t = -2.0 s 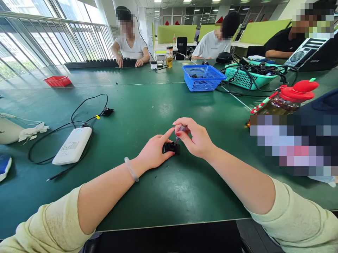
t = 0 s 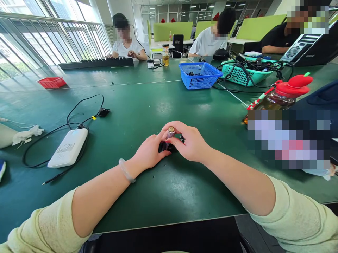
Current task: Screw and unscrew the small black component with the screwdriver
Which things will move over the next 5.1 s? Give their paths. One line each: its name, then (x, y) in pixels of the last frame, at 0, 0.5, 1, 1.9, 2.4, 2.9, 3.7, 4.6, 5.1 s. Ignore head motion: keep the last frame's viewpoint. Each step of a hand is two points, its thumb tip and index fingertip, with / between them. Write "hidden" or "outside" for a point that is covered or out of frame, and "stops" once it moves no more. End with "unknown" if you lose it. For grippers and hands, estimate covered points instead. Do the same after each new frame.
clear-handled screwdriver: (170, 136) (167, 135) (159, 134) (184, 124) (175, 126) (177, 126) (170, 133) (189, 119) (200, 119)
small black plastic housing: (166, 147) (165, 147) (166, 147) (168, 147) (168, 146) (167, 146) (166, 144) (167, 149) (148, 134)
small black electronic part: (182, 139) (182, 139) (182, 139) (182, 139) (182, 139) (182, 139) hidden (172, 143) (144, 138)
right hand: (167, 138)/(163, 134) (165, 137)/(162, 133) (162, 134)/(148, 124) (184, 115)/(183, 107) (171, 125)/(171, 118) (174, 124)/(175, 115) (170, 135)/(163, 126) (187, 113)/(193, 107) (206, 108)/(210, 104)

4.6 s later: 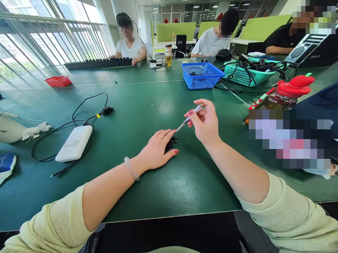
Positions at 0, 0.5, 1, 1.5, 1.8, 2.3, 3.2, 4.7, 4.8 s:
clear-handled screwdriver: (190, 117) (201, 117) (194, 122) (192, 123) stops
small black plastic housing: (168, 146) (150, 131) (106, 122) (99, 136) (99, 136) (99, 136) (101, 134) (104, 125) (104, 125)
small black electronic part: (174, 141) (148, 135) (124, 131) (102, 127) (102, 127) (102, 127) hidden hidden hidden
left hand: (176, 150)/(174, 130) (148, 133)/(155, 131) (110, 122)/(110, 119) (95, 116)/(96, 116) (99, 119)/(98, 120) (101, 117)/(98, 120) (103, 124)/(100, 125) (98, 121)/(92, 122) (102, 120)/(98, 121)
right hand: (188, 111)/(194, 105) (207, 107)/(211, 103) (195, 112)/(197, 107) (192, 112)/(195, 108) (191, 113)/(194, 108) (189, 115)/(191, 109) stops

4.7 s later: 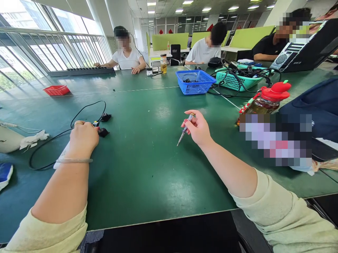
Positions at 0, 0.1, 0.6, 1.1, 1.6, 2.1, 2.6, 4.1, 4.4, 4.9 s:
clear-handled screwdriver: (185, 129) (185, 129) (185, 130) (185, 129) (182, 130) (180, 137) (179, 135) (181, 142) (184, 137) (184, 133)
small black plastic housing: (103, 132) (104, 132) (105, 130) (132, 138) (164, 147) stops
left hand: (98, 128)/(92, 130) (101, 127)/(97, 129) (106, 129)/(100, 122) unknown
right hand: (183, 120)/(185, 115) (183, 120)/(184, 115) (183, 121)/(184, 115) (183, 120)/(184, 115) (177, 129)/(180, 123) (176, 135)/(177, 131) (170, 135)/(176, 135) (170, 138)/(177, 147) (178, 127)/(180, 137) (177, 126)/(183, 135)

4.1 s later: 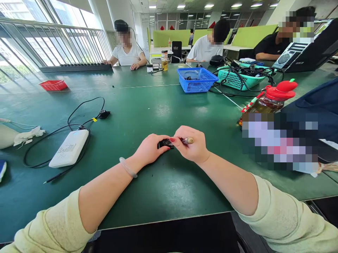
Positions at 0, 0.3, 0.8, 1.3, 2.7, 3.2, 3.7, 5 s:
clear-handled screwdriver: (182, 141) (185, 135) (185, 132) (184, 125) (184, 129) (184, 128) (185, 128) (182, 131)
left hand: (168, 146)/(170, 142) (165, 146)/(170, 135) stops
right hand: (171, 136)/(178, 146) (179, 125)/(181, 135) (179, 124)/(184, 134) (184, 115)/(190, 120) (183, 115)/(189, 123) (182, 117)/(186, 127) (186, 115)/(189, 124) (185, 120)/(185, 126)

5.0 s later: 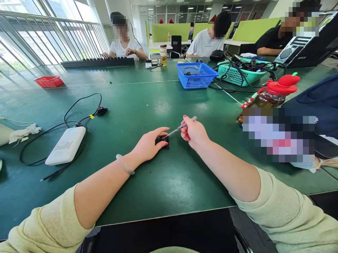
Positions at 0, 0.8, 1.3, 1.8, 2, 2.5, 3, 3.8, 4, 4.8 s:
clear-handled screwdriver: (181, 127) (186, 123) (186, 123) (186, 124) (185, 125) (184, 125) (185, 125) (184, 126) (184, 127) (181, 130)
right hand: (184, 116)/(184, 123) (184, 108)/(186, 124) (185, 108)/(187, 123) (189, 105)/(188, 122) (187, 106)/(187, 123) (182, 109)/(184, 126) (182, 110)/(184, 126) (185, 110)/(186, 123) (186, 113)/(187, 123) (179, 120)/(181, 127)

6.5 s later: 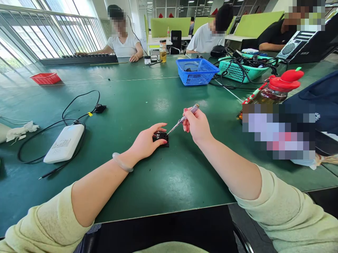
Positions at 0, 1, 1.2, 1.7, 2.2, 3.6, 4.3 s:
clear-handled screwdriver: (183, 119) (178, 121) (179, 122) (176, 122) (178, 121) (170, 127) (172, 126)
left hand: (165, 141)/(166, 125) (164, 141)/(167, 134) (160, 140)/(168, 134) (159, 140)/(168, 134) (159, 139)/(168, 134) (157, 140)/(166, 138) (156, 139)/(165, 135)
right hand: (183, 110)/(185, 115) (170, 118)/(175, 124) (173, 116)/(176, 123) (168, 121)/(175, 124) (173, 120)/(174, 109) (168, 128)/(163, 120) (175, 123)/(165, 116)

